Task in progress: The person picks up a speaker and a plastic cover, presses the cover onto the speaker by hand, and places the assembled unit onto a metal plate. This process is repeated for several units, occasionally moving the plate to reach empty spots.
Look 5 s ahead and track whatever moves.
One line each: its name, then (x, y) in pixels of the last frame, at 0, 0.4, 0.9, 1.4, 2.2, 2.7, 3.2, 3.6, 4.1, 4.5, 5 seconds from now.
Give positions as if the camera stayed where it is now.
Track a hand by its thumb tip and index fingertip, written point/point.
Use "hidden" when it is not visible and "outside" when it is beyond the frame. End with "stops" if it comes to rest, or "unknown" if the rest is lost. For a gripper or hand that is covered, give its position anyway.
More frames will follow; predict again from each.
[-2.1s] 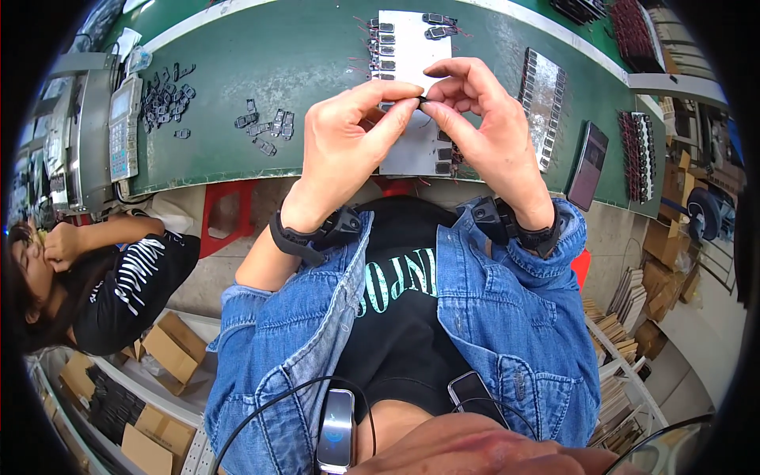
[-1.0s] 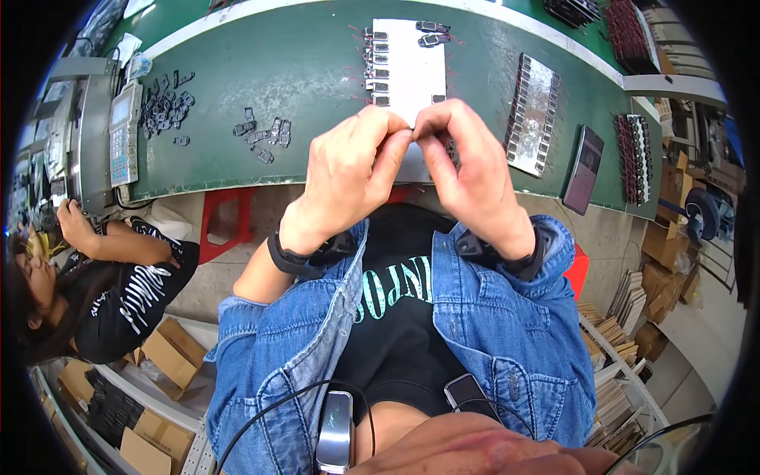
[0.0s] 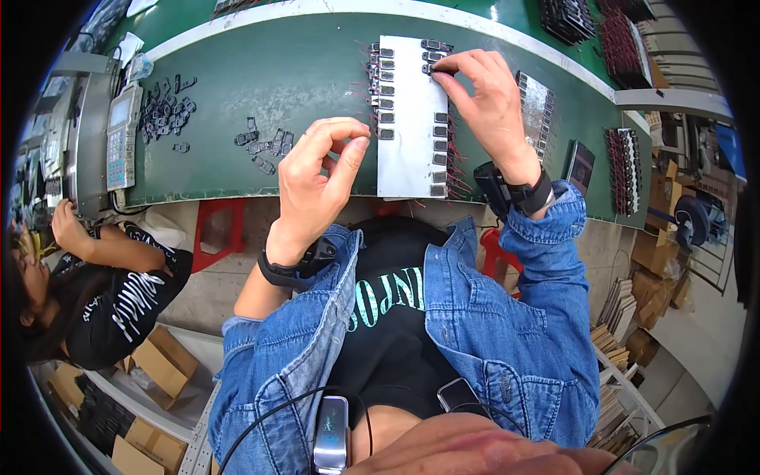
black plastic cover: hidden hidden (304, 149) (301, 140) (403, 138) (396, 141) (404, 147) (404, 144) (404, 141) (434, 105) (427, 89)
small wired speaker: (441, 118) (440, 111) (453, 103) (433, 136) (414, 135) (400, 141) (407, 148) (405, 144) (406, 141) (434, 105) (426, 88)
left hand: (359, 141)/(358, 134) (265, 146)/(262, 141) (299, 156)/(294, 147) (308, 145)/(306, 133) (403, 151)/(410, 120) (393, 151)/(407, 118) (398, 156)/(404, 135) (394, 148)/(398, 136) (389, 139)/(392, 129) (385, 130)/(380, 107) (372, 141)/(377, 130)
right hand: (445, 77)/(444, 66) (450, 121)/(448, 106) (463, 114)/(460, 98) (447, 135)/(437, 120) (425, 137)/(421, 121) (418, 143)/(411, 134) (419, 146)/(414, 133) (420, 143)/(412, 121) (432, 141)/(424, 116) (442, 113)/(439, 100) (445, 86)/(447, 76)

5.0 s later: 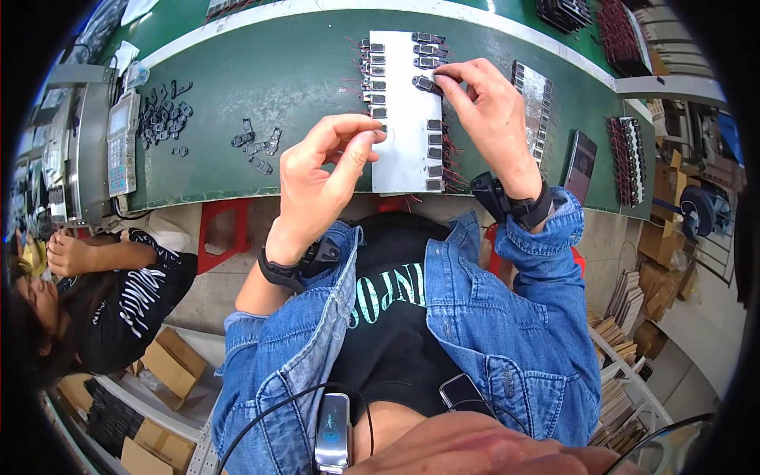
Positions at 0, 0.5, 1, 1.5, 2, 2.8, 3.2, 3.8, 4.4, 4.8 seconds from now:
black plastic cover: hidden hidden hidden hidden (293, 130) (391, 133) (412, 152) (420, 171) (398, 161) (400, 149)
small wired speaker: (435, 125) (435, 125) (435, 125) (433, 122) (454, 118) (421, 142) (455, 166) (450, 184) (475, 175) (484, 164)
left hand: (370, 139)/(375, 127) (411, 94)/(414, 90) (422, 87)/(419, 85) (315, 65)/(308, 63) (282, 142)/(275, 135) (387, 143)/(392, 113) (409, 163)/(412, 133) (416, 182)/(420, 152) (391, 175)/(392, 143) (394, 159)/(389, 125)
right hand: (443, 81)/(445, 71) (445, 81)/(454, 76) (455, 75)/(462, 70) (450, 125)/(447, 115) (460, 125)/(458, 112) (439, 154)/(426, 140) (473, 178)/(459, 164) (463, 202)/(454, 187) (486, 188)/(478, 174) (494, 175)/(491, 165)

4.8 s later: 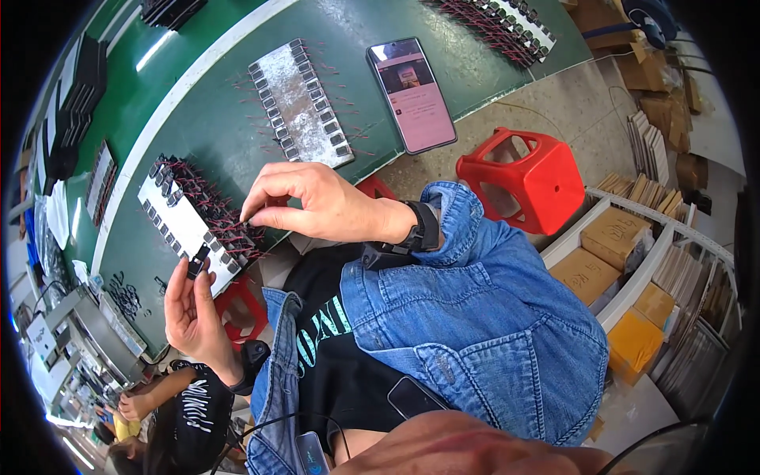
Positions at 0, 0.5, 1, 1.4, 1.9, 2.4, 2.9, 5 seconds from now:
black plastic cover: (198, 261) (191, 242) (188, 243) (176, 235) (186, 228) (189, 231) (196, 235) (186, 198)
small wired speaker: (245, 222) (209, 228) (189, 241) (184, 232) (190, 223) (192, 227) (198, 232) (185, 199)
left hand: (198, 274)/(178, 256) (190, 257)/(171, 237) (192, 254)/(172, 233) (184, 248)/(165, 227) (194, 239)/(179, 216) (197, 242)/(184, 220) (201, 244)/(194, 227) (167, 265)/(161, 267)
right hand: (261, 222)/(252, 215) (222, 228)/(216, 217) (206, 242)/(199, 230) (193, 232)/(183, 220) (196, 218)/(186, 209) (194, 223)/(190, 212) (201, 231)/(191, 215) (215, 219)/(207, 212)

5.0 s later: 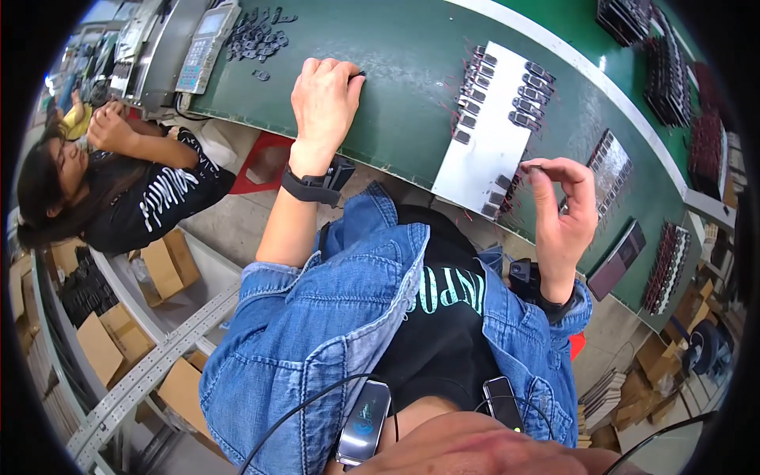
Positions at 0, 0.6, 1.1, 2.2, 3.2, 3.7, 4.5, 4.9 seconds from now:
black plastic cover: (359, 75) (379, 77) (498, 132) (529, 150) (520, 157) (519, 164) (460, 83) (450, 84)
small wired speaker: (526, 169) (522, 165) (535, 164) (528, 153) (525, 159) (522, 165) (455, 82) (445, 84)
left hand: (359, 81)/(351, 73) (374, 80)/(370, 68) (485, 126)/(498, 108) (491, 143)/(508, 118) (515, 171)/(529, 147) (514, 173)/(527, 154) (437, 76)/(443, 70) (423, 76)/(428, 67)
right hand: (531, 174)/(537, 164) (534, 180)/(533, 161) (544, 180)/(535, 163) (554, 177)/(561, 168) (538, 171)/(537, 158) (532, 168)/(537, 145) (598, 297)/(615, 309) (597, 244)/(642, 266)

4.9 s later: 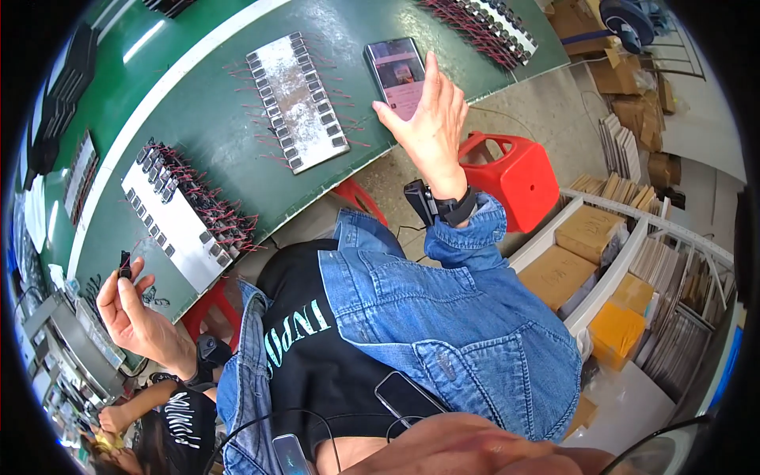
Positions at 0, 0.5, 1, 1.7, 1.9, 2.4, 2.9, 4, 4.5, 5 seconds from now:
black plastic cover: (125, 265) (128, 277) (145, 270) (141, 260) (173, 213) (171, 204) stops
small wired speaker: (125, 268) (129, 281) (147, 273) (141, 263) (172, 216) (170, 206) stops
black plastic cover: (159, 308) (159, 308) (159, 308) (159, 308) (159, 308) (159, 308) (159, 308) (178, 244) stops
small wired speaker: (205, 237) (205, 237) (205, 237) (205, 237) (205, 237) (199, 237) (210, 232) (183, 236) stops
left hand: (118, 282)/(116, 271) (126, 292)/(124, 282) (147, 283)/(144, 276) (148, 273)/(145, 264) (165, 220)/(162, 213) (173, 206)/(166, 205) (170, 299)/(165, 303) (197, 244)/(177, 223) (194, 239)/(181, 212) (199, 241)/(187, 213)
right hand: (383, 106)/(439, 54) (384, 105)/(425, 56) (388, 112)/(424, 68) (327, 158)/(316, 151) (264, 159)/(248, 154) (223, 217)/(205, 217) (229, 212)/(213, 206) (201, 221)/(194, 214) (198, 220)/(186, 216) (195, 226)/(188, 216)

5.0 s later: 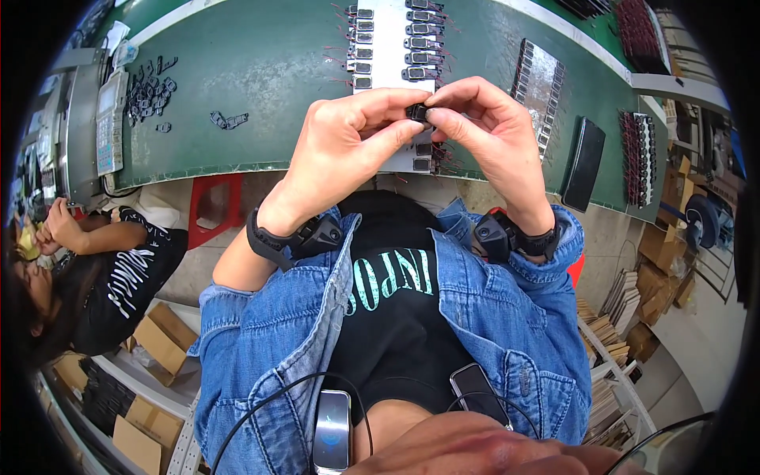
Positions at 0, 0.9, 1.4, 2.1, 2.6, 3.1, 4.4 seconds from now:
black plastic cover: (417, 113) (417, 110) (417, 108) (416, 115) (414, 128) (406, 89) hidden
small wired speaker: (422, 113) (422, 110) (422, 108) (420, 115) (415, 128) (406, 89) hidden
black plastic cover: (236, 120) (236, 120) (236, 120) (236, 120) (236, 120) (236, 120) (397, 95)
small wired speaker: (423, 150) (423, 150) (423, 150) (423, 150) (423, 150) (423, 150) (415, 92)
left hand: (413, 128)/(422, 95) (412, 125)/(422, 92) (410, 122)/(422, 91) (411, 129)/(425, 100) (398, 132)/(406, 114) (324, 120)/(321, 105) (405, 109)/(413, 73)
right hand: (434, 116)/(429, 101) (436, 115)/(435, 97) (437, 117)/(435, 100) (432, 118)/(431, 100) (424, 134)/(429, 111) (434, 97)/(429, 81) (428, 104)/(420, 87)

